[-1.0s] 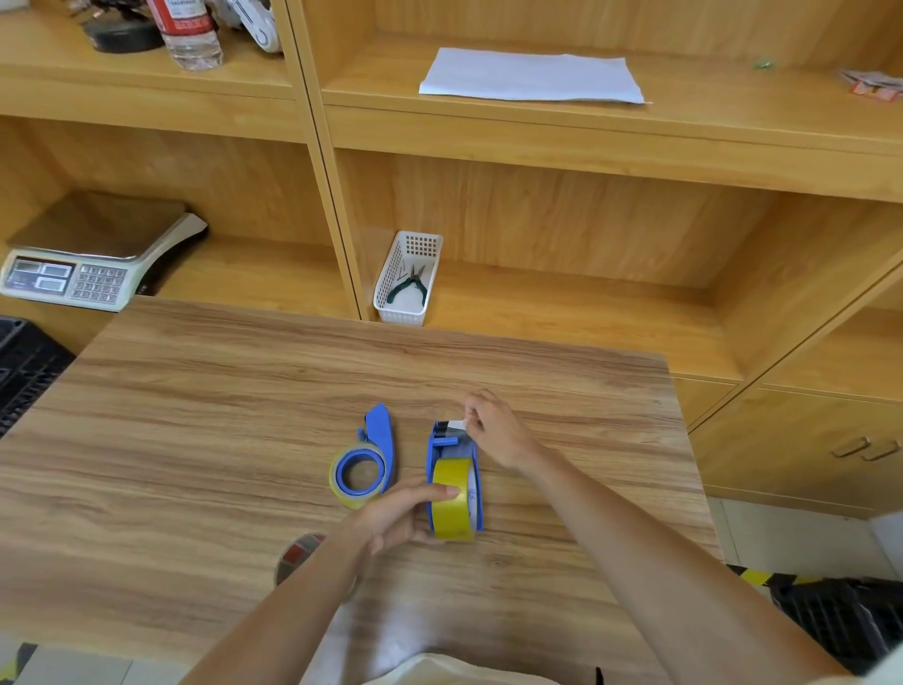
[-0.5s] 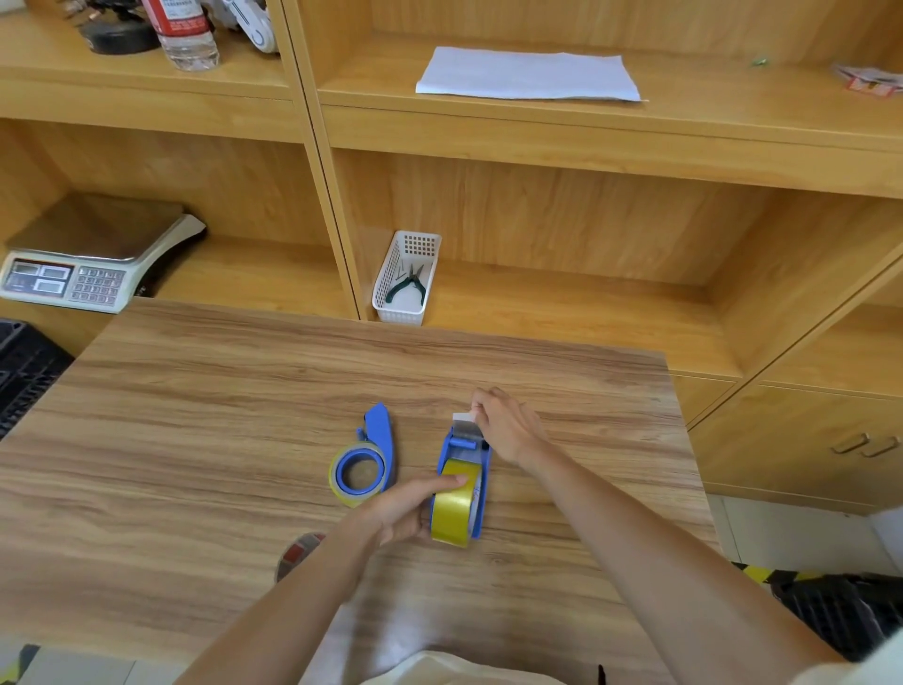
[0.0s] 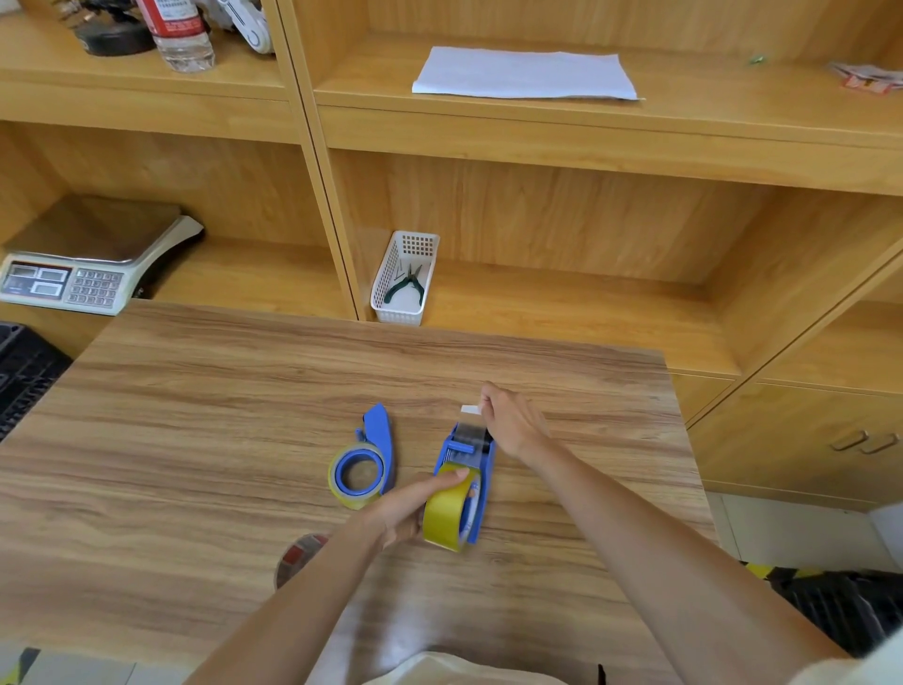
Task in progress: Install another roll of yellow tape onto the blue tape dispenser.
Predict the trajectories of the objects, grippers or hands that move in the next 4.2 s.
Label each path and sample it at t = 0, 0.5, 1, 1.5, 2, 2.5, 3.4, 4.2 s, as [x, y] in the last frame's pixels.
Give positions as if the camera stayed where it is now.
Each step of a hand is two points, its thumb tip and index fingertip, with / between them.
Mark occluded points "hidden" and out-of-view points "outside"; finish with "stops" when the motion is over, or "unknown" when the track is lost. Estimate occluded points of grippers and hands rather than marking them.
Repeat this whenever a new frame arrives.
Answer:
blue tape dispenser with yellow tape roll: [459, 490] [460, 492] [462, 484] [456, 469] [450, 459] [446, 444] [460, 470] [453, 463]
left hand: [474, 476]/[476, 487] [465, 515]/[477, 500] [464, 459]/[473, 478] [446, 452]/[453, 467] [438, 440]/[449, 455] [436, 420]/[452, 433] [465, 507]/[432, 463] [462, 499]/[431, 434]
right hand: [490, 398]/[486, 409] [499, 395]/[497, 403] [509, 391]/[504, 402] [488, 429]/[485, 431] [476, 416]/[473, 415] [438, 428]/[456, 407] [454, 455]/[475, 440] [459, 456]/[471, 436]

